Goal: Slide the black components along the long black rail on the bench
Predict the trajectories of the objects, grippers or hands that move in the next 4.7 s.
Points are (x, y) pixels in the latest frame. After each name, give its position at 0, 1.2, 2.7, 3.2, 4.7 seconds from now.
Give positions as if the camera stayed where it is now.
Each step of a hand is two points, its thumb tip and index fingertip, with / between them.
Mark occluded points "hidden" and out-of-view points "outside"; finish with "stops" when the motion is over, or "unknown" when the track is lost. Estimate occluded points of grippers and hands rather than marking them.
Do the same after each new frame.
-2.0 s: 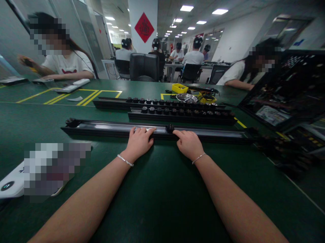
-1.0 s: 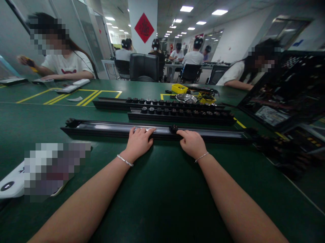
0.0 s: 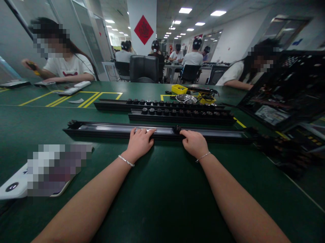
small black finned component: (177, 130) (181, 129) (186, 129) (192, 129) (199, 129)
right hand: (186, 138)/(180, 134) (192, 140)/(183, 134) (198, 137)/(190, 135) (187, 131)/(193, 125) (195, 132)/(199, 125)

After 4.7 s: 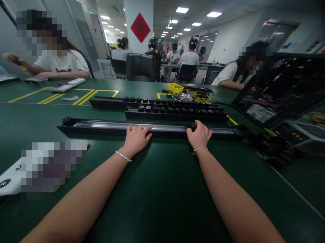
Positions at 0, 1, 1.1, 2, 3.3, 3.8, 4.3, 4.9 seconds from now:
small black finned component: (194, 126) (200, 126) (201, 126) (204, 126) (210, 126) (213, 126) (215, 127) (217, 127)
right hand: (190, 129)/(194, 122) (196, 130)/(201, 122) (197, 130)/(202, 122) (199, 130)/(206, 122) (205, 131)/(213, 123) (208, 131)/(215, 123) (210, 130)/(217, 124) (212, 131)/(219, 124)

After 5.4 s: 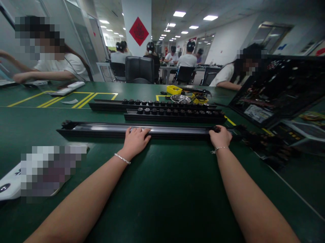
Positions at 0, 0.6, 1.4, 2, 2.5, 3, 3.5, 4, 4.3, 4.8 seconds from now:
small black finned component: (217, 129) (220, 129) (224, 129) (227, 130) (229, 129) (230, 129) (234, 130) (235, 129) (236, 130) (239, 130)
right hand: (211, 131)/(215, 127) (214, 131)/(220, 126) (217, 132)/(223, 128) (221, 132)/(227, 129) unknown

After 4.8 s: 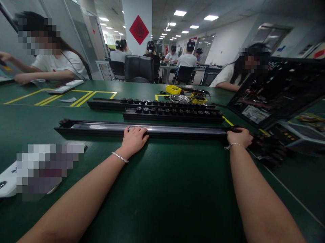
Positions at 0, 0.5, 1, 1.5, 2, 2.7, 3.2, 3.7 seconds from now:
small black finned component: (236, 130) (238, 130) (240, 130) (243, 131) (247, 132) hidden hidden hidden
right hand: (227, 133)/(236, 130) (229, 133)/(236, 130) (231, 134)/(238, 130) (234, 134)/(240, 131) (238, 135)/(244, 132) (245, 139)/(248, 132) (244, 132)/(249, 126) (189, 128)/(188, 124)

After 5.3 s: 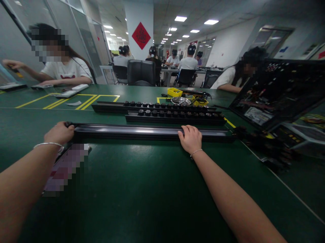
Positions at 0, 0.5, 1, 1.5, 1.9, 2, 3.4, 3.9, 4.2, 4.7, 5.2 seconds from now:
small black finned component: (69, 125) (69, 126) (71, 125) (75, 126) (78, 126) (79, 126) (84, 126) (85, 126) (86, 126) (91, 126) (93, 126)
left hand: (76, 125)/(67, 128) (73, 127)/(69, 127) (78, 127)/(71, 127) (82, 127)/(74, 128) (85, 127)/(77, 127) (86, 127)/(79, 128) (91, 127)/(83, 128) (92, 127)/(85, 129) (93, 126)/(87, 128) (97, 126)/(91, 127) (100, 126)/(93, 127)

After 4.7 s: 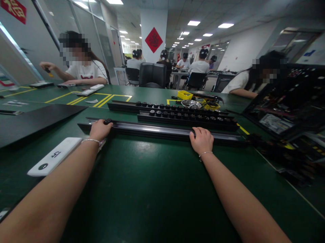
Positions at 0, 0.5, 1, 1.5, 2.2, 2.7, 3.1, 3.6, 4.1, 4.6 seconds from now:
small black finned component: (108, 122) (110, 122) (113, 122) (116, 122) (118, 122) (119, 123) (120, 123) (122, 123) (126, 124) (126, 124)
left hand: (112, 123)/(106, 123) (114, 123)/(108, 123) (115, 123)/(110, 122) (119, 125)/(112, 123) (122, 124)/(116, 124) (121, 124)/(116, 124) (123, 124)/(118, 125) (126, 124)/(120, 125) (130, 125)/(123, 126) (130, 125)/(124, 126)

